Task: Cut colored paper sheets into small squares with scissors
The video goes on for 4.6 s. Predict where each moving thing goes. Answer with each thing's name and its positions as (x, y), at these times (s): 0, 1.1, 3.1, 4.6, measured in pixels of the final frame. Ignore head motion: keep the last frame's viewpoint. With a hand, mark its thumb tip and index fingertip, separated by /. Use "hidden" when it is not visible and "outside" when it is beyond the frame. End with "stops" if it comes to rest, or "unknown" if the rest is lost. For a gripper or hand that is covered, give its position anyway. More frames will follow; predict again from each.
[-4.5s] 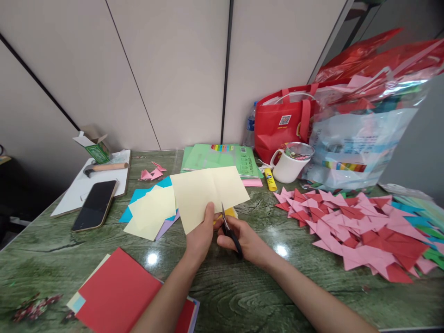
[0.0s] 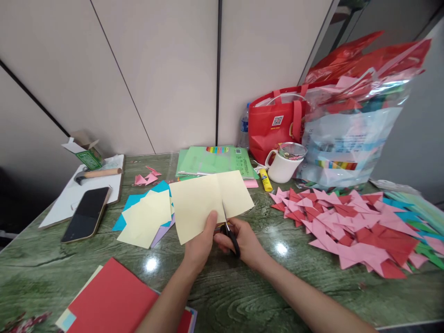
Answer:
pale yellow paper sheet: (210, 203) (215, 203) (218, 203) (192, 201)
left hand: (212, 212)/(204, 205) (214, 214)/(210, 207) (214, 214)/(212, 211) (212, 208)/(211, 199)

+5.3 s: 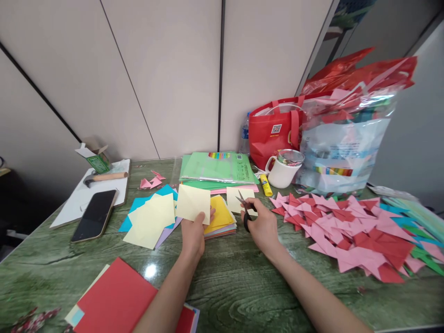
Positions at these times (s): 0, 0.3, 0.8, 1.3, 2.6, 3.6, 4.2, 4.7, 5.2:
black-handled scissors: (246, 207) (243, 211) (252, 211) (240, 228) (252, 216) (251, 209) (244, 218) (247, 217) (259, 206)
pale yellow paper sheet: (194, 203) (197, 205) (209, 207) (206, 208) (151, 219) stops
pale yellow paper square: (240, 199) (240, 199) (230, 198) (218, 196) hidden hidden hidden hidden hidden
bright yellow paper sheet: (219, 213) (219, 213) (219, 213) hidden (220, 200) (234, 215) (228, 228) (218, 224) (224, 200)
left hand: (207, 212)/(199, 200) (212, 214)/(204, 202) (227, 220)/(221, 206) (216, 212)/(209, 200) (186, 199)/(184, 194) (220, 214)/(215, 212) (218, 217)/(215, 218) (215, 215)/(210, 214) (206, 206)/(205, 201)
right hand: (246, 213)/(244, 205) (249, 215)/(243, 207) (248, 209)/(247, 203) (234, 225)/(231, 218) (243, 210)/(246, 207) (237, 215)/(235, 206) (231, 220)/(230, 209) (235, 216)/(232, 206) (249, 202)/(253, 202)

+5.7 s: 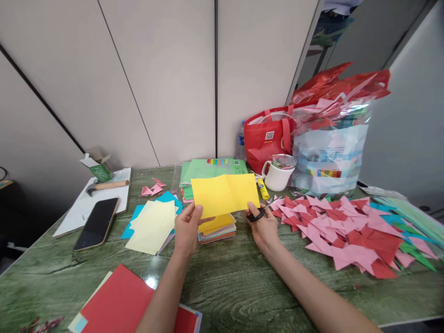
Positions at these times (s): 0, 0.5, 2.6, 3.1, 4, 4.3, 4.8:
black-handled scissors: (259, 212) (251, 218) (221, 238) stops
bright yellow paper sheet: (225, 194) (212, 201) hidden (203, 205) stops
left hand: (202, 207)/(204, 202) (211, 210)/(206, 201) unknown
right hand: (251, 203)/(256, 204) (243, 209)/(248, 206) (216, 252)/(213, 238) (216, 252)/(213, 239) (213, 249)/(213, 240) stops

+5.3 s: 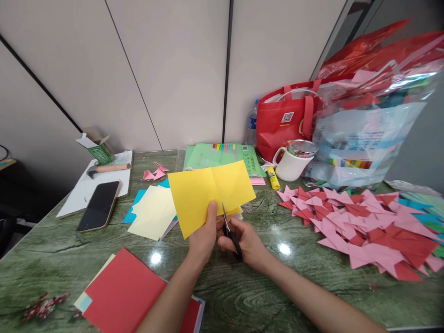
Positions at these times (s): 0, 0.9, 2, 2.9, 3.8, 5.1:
bright yellow paper sheet: (211, 194) (214, 195) (218, 197) stops
left hand: (211, 203)/(208, 198) (213, 204)/(209, 198) (216, 205)/(214, 201) (217, 206)/(214, 201) stops

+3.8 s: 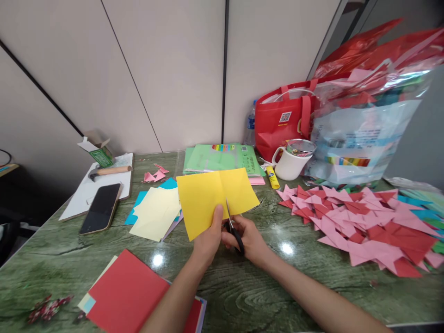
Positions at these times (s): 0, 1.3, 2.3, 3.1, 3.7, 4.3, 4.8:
black-handled scissors: (232, 228) (233, 227) (230, 227) (264, 205) (262, 209) (257, 211) (226, 230)
bright yellow paper sheet: (217, 199) (219, 199) (216, 196) (218, 221) (225, 206) (215, 189) (198, 190)
left hand: (217, 206)/(216, 203) (219, 208)/(214, 203) (215, 205)/(214, 201) (211, 199)/(211, 196) (229, 213)/(230, 206) (215, 199)/(206, 187) (208, 196)/(198, 183)
right hand: (219, 240)/(223, 229) (219, 235)/(224, 229) (218, 237)/(220, 228) (259, 198)/(254, 195) (249, 200)/(250, 194) (243, 205)/(245, 201) (219, 248)/(217, 233)

